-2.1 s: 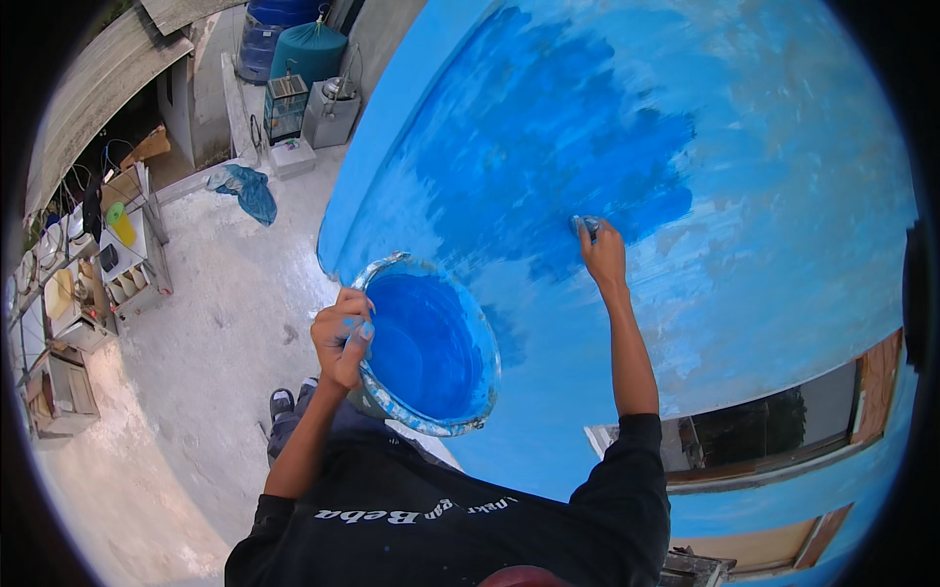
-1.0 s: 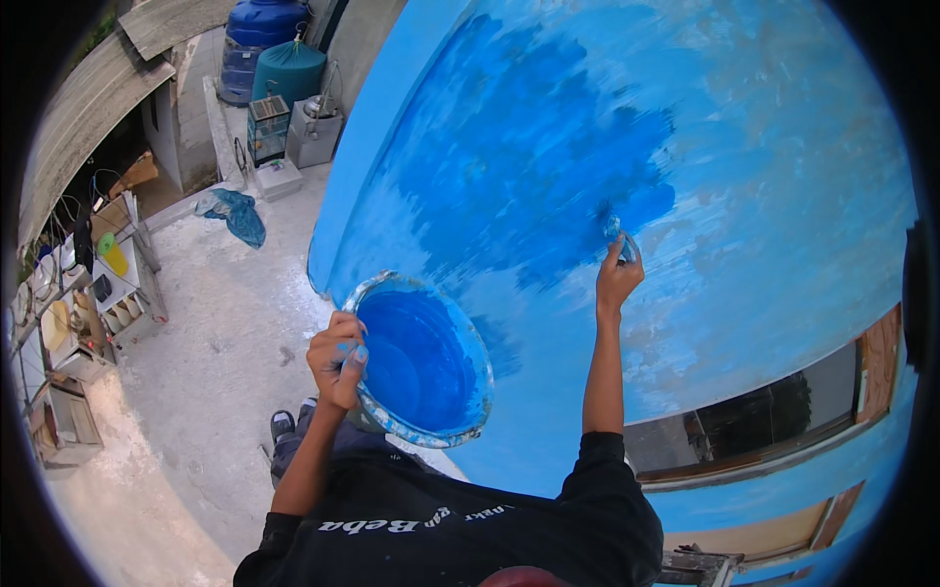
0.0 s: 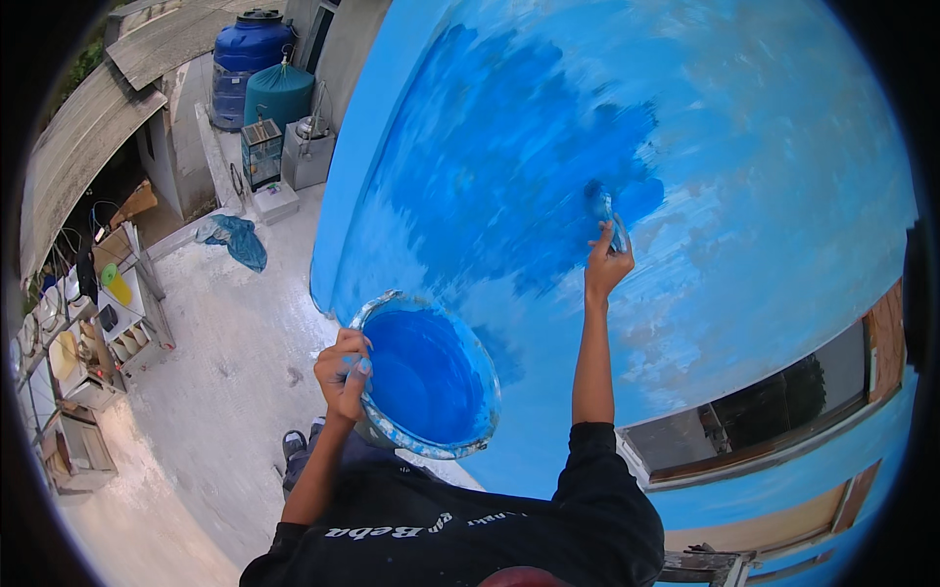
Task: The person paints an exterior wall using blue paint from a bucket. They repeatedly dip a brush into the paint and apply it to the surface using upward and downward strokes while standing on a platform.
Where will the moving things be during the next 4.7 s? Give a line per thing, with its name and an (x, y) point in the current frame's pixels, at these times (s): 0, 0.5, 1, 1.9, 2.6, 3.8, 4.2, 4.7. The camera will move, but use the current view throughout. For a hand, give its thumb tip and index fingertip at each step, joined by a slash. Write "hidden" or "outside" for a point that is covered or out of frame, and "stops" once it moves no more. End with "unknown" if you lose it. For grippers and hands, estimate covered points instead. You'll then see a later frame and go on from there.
blue paint bucket: (425, 374) (426, 376) (434, 381) (433, 380) (418, 393) (402, 393) (396, 381) (390, 384)
paint-covered brush: (608, 214) (533, 269) (523, 277) (527, 279) (409, 356) (376, 368) (387, 384) (404, 389)
left hand: (369, 363)/(366, 379) (365, 367)/(365, 380) (370, 363)/(371, 379) (368, 365)/(368, 378) (349, 383)/(349, 393) (345, 397)/(345, 405) (343, 397)/(341, 405) (339, 403)/(335, 407)
right hand: (609, 224)/(609, 216) (534, 274)/(537, 268) (521, 286)/(525, 276) (535, 281)/(528, 279) (408, 341)/(412, 360) (381, 358)/(375, 375) (391, 353)/(384, 384) (404, 350)/(404, 381)

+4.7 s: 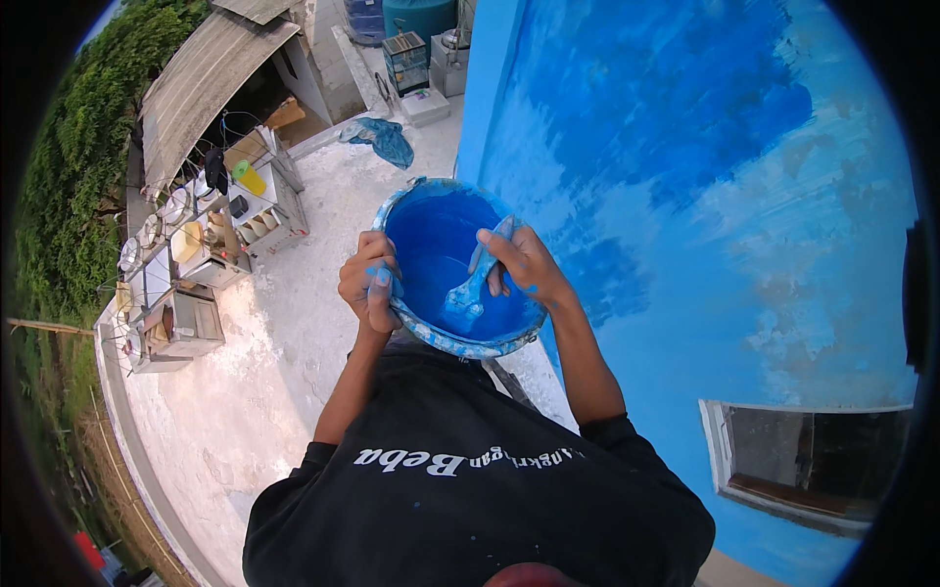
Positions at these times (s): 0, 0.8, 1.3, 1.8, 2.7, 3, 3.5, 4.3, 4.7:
blue paint bucket: (457, 267) (457, 272) (449, 263) (446, 256) (427, 253) (427, 254) (425, 252) (438, 255) (440, 254)
paint-covered brush: (477, 279) (511, 275) (491, 280) (489, 225) (620, 225) (665, 206) (631, 218) (682, 202) (620, 240)
left hand: (390, 275)/(393, 281) (389, 274)/(393, 277) (387, 277)/(389, 280) (381, 273)/(381, 273) (361, 267)/(370, 269) (365, 269)/(373, 277) (366, 266)/(372, 275) (374, 267)/(382, 276) (373, 268)/(384, 273)
right hand: (483, 234)/(483, 272) (496, 259)/(524, 275) (496, 242)/(495, 277) (555, 212)/(527, 221) (633, 237)/(630, 239) (665, 229)/(665, 217) (646, 228)/(642, 223) (676, 221)/(675, 207) (625, 243)/(620, 238)

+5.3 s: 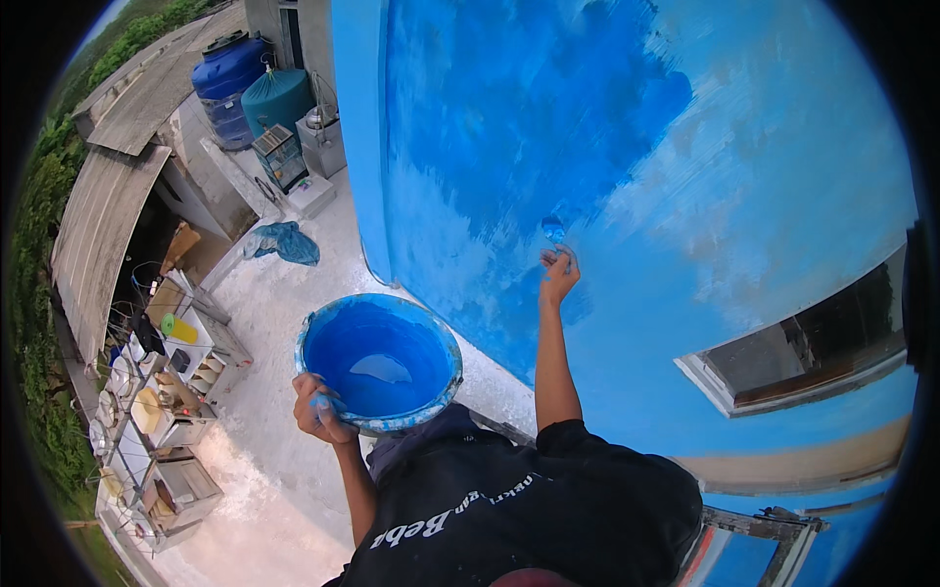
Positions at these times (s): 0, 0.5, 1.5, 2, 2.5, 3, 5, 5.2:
blue paint bucket: (378, 362) (399, 366) (450, 366) (449, 368) (437, 368) (428, 370) stops
paint-covered brush: (555, 236) (453, 346) (483, 348) (456, 353) (439, 334) (438, 346) (418, 354) (418, 351)
left hand: (327, 399)/(337, 395) (348, 386)/(351, 387) (356, 354)/(372, 368) (371, 373)/(383, 378) (362, 379)/(376, 380) (360, 379)/(367, 383) stops
right hand: (567, 251)/(557, 244) (504, 339)/(488, 347) (495, 333)/(484, 346) (452, 349)/(453, 352) (429, 343)/(446, 354) (429, 347)/(450, 367) (405, 352)/(430, 373) (405, 349)/(429, 369)

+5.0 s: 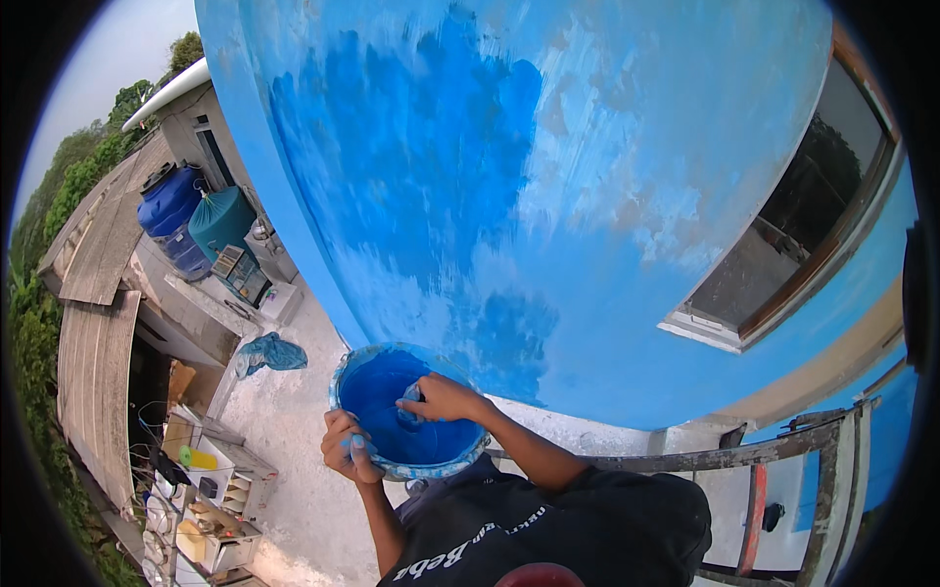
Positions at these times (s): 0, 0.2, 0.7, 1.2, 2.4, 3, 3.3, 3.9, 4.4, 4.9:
paint-covered brush: (410, 404) (409, 401) (408, 401) (408, 404) (416, 425) (420, 415) (424, 420) stops
right hand: (397, 405)/(427, 417) (396, 402)/(425, 414) (397, 403)/(421, 416) (398, 409)/(409, 419) (404, 402)/(411, 423) (407, 388)/(415, 412) stops

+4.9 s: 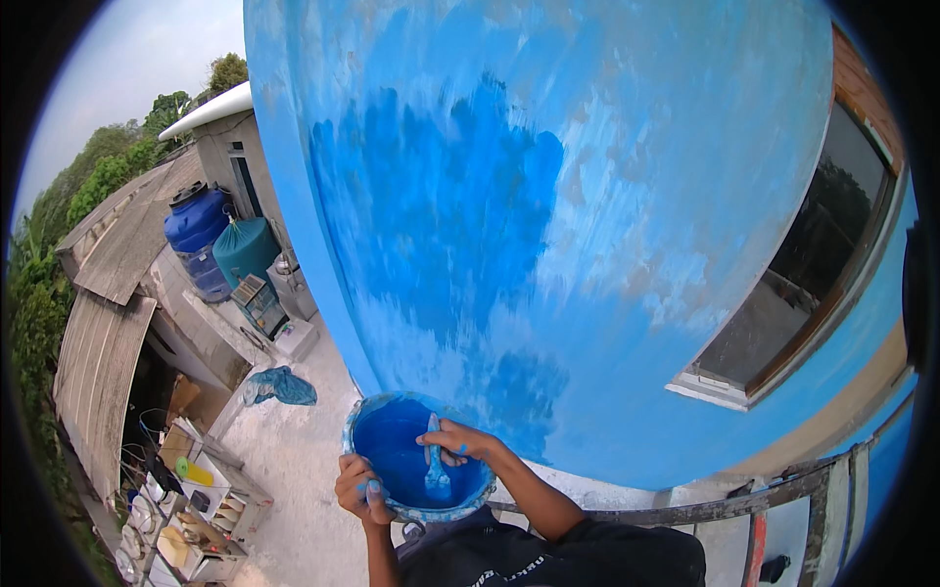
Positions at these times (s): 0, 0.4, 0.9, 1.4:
blue paint bucket: (420, 456) (427, 451) (444, 445) (434, 430)
paint-covered brush: (436, 467) (455, 431) (472, 456) (577, 224)
left hand: (378, 483)/(381, 485) (365, 478)/(378, 481) (369, 465)/(384, 469) (362, 454)/(378, 459)
right hand: (419, 438)/(432, 458) (447, 405)/(455, 428) (456, 426)/(467, 447) (601, 228)/(583, 221)

